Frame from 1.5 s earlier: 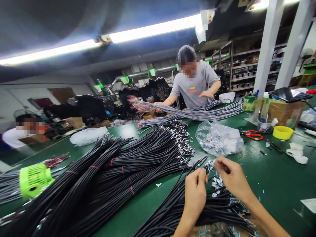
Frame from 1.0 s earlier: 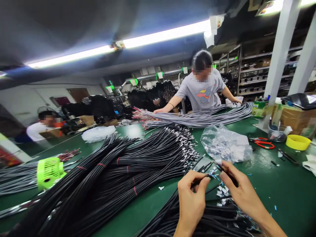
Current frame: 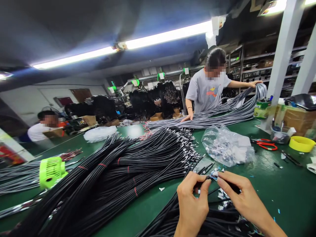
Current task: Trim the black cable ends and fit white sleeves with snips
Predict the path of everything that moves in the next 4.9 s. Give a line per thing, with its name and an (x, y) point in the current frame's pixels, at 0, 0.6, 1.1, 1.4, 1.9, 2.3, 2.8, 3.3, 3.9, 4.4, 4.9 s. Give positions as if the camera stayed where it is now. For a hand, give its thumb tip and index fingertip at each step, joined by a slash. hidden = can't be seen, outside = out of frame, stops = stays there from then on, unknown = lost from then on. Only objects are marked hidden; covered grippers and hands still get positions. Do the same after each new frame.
black thread snips: (234, 187) (235, 187) (234, 186) (233, 187) (232, 186) (233, 181) (232, 182) (248, 171) (235, 182) stops
black cable with stripped end: (204, 180) (205, 181) (209, 182) (209, 188) (208, 187) (211, 190) (210, 186) (212, 184) (211, 183) (213, 183) (212, 185)
left hand: (208, 180)/(209, 185) (208, 179)/(211, 194) (212, 180)/(211, 199) (217, 184)/(218, 203) (216, 185)/(219, 193) (218, 186)/(221, 202) (216, 185)/(218, 192) (215, 180)/(214, 199) (213, 180)/(214, 199) (216, 183)/(217, 199) (220, 187)/(219, 197)
right hand: (217, 180)/(211, 175) (218, 181)/(212, 175) (218, 184)/(217, 181) (217, 185)/(222, 190) (218, 183)/(223, 188) (220, 183)/(224, 190) (221, 176)/(223, 183) (231, 168)/(234, 174) (219, 177)/(222, 183) (221, 177)/(223, 186) (222, 180)/(224, 188)

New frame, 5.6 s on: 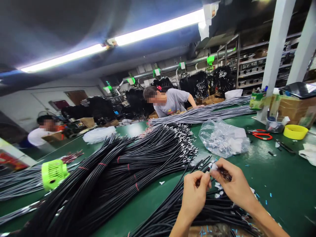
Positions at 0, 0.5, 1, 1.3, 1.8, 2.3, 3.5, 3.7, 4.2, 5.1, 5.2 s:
black thread snips: (225, 174) (224, 171) (237, 163) (225, 165) (245, 159) (236, 174) (227, 172) (230, 171) (233, 172) (234, 176) (233, 176)
left hand: (210, 172)/(210, 190) (211, 175)/(212, 183) (211, 173)/(210, 192) (212, 175)/(213, 186) (211, 178)/(210, 185) (211, 176)/(211, 182) (212, 176)/(210, 197) (210, 175)/(209, 196) (210, 175)/(209, 194) stops
right hand: (211, 169)/(217, 174) (213, 166)/(218, 174) (219, 163)/(223, 169) (213, 166)/(215, 176) (230, 155)/(231, 156) (217, 170)/(215, 166) (213, 176)/(211, 177) (214, 173)/(211, 174) (216, 176)/(215, 175) (215, 172)/(213, 168) (215, 172)/(212, 167)

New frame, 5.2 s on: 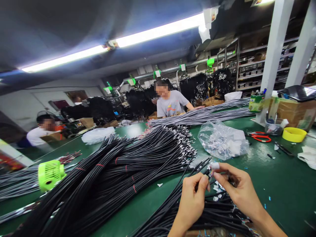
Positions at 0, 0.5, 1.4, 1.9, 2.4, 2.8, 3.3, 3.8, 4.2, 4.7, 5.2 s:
black thread snips: (232, 179) (230, 177) (229, 171) (230, 174) (231, 173) (229, 174) (228, 178) (231, 174) (232, 183) stops
left hand: (207, 176)/(208, 195) (207, 175)/(207, 194) (207, 174)/(209, 192) (206, 174)/(207, 191) (205, 174)/(205, 193) (205, 171)/(204, 174) (205, 172)/(203, 173) (207, 178)/(214, 172) (208, 180)/(215, 178) (209, 180)/(214, 178) (208, 179)/(212, 181)
right hand: (214, 175)/(210, 169) (213, 175)/(210, 166) (212, 172)/(211, 164) (210, 174)/(208, 166) (212, 174)/(211, 167) (211, 172)/(210, 165) (211, 175)/(209, 163) (215, 173)/(212, 160) (216, 174)/(213, 165) (216, 177)/(213, 166) (214, 178)/(212, 170)

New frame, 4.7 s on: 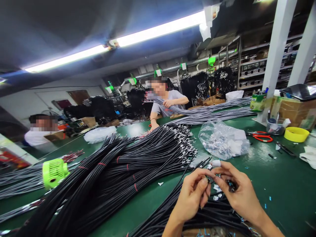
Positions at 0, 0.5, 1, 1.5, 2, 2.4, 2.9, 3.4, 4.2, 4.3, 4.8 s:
black thread snips: (232, 184) (233, 183) (235, 181) (233, 178) (228, 183) (235, 173) (232, 179) (235, 179) (226, 178) (225, 176) (231, 179)
black cable with stripped end: (206, 179) (206, 179) (206, 180) (206, 179) (204, 183) (202, 182) (201, 176) (201, 177) (202, 182) (201, 180) (206, 187)
left hand: (209, 180)/(214, 178) (208, 179)/(212, 181) (209, 179)/(212, 179) (210, 177)/(212, 181) (208, 178)/(211, 192) (209, 182)/(208, 186) (207, 178)/(208, 179) (207, 177)/(209, 181) (212, 181)/(209, 191) (212, 181)/(206, 189) (215, 189)/(208, 196)
right hand: (216, 177)/(213, 166) (214, 178)/(212, 170) (216, 175)/(213, 165) (217, 171)/(215, 167) (210, 180)/(214, 186) (217, 170)/(220, 177) (213, 176)/(213, 174) (215, 173)/(220, 180) (212, 175)/(212, 181) (211, 173)/(212, 180) (213, 181)/(216, 189)

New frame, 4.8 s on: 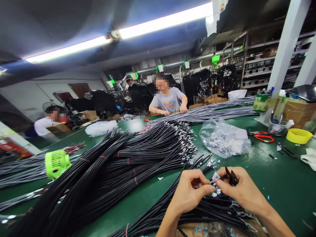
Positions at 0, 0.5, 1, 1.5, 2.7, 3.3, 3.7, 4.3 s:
black thread snips: (232, 177) (229, 179) (227, 170) (225, 178) (221, 178) (228, 182) stops
black cable with stripped end: (206, 184) (205, 180) (204, 173) (203, 171) (199, 176) (200, 176) (200, 175) (196, 172)
left hand: (216, 187)/(208, 193) (216, 183)/(205, 185) (205, 179)/(205, 188) (201, 175)/(204, 187) (201, 175)/(202, 179) (203, 176)/(204, 181) (204, 175)/(204, 174) (200, 172)/(201, 179)
right hand: (214, 179)/(216, 187) (213, 175)/(214, 185) (212, 171)/(214, 184) (213, 173)/(212, 177) (212, 175)/(209, 164) (213, 174)/(207, 170) (213, 174)/(207, 169) (216, 172)/(207, 169)

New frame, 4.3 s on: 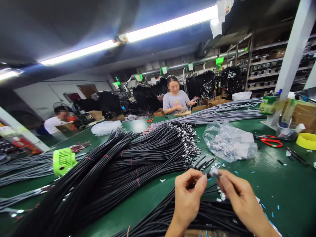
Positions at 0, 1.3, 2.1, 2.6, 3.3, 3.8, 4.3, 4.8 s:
black thread snips: (235, 188) (234, 184) (234, 188) (234, 189) (233, 176) (231, 174) (261, 170) (230, 184)
black cable with stripped end: (201, 176) (205, 178) (204, 179) (203, 176) (207, 181) (209, 181) (206, 180) (204, 178)
left hand: (205, 176)/(206, 184) (206, 180)/(205, 186) (201, 178)/(206, 185) (202, 175)/(207, 189) (213, 181)/(216, 184) (212, 178)/(214, 184) (210, 175)/(213, 194) (207, 175)/(209, 184)
right hand: (222, 177)/(213, 173) (221, 178)/(215, 167) (216, 180)/(212, 175) (218, 181)/(214, 176) (218, 175)/(220, 177) (217, 170)/(220, 177) (236, 165)/(238, 168) (219, 180)/(219, 185)

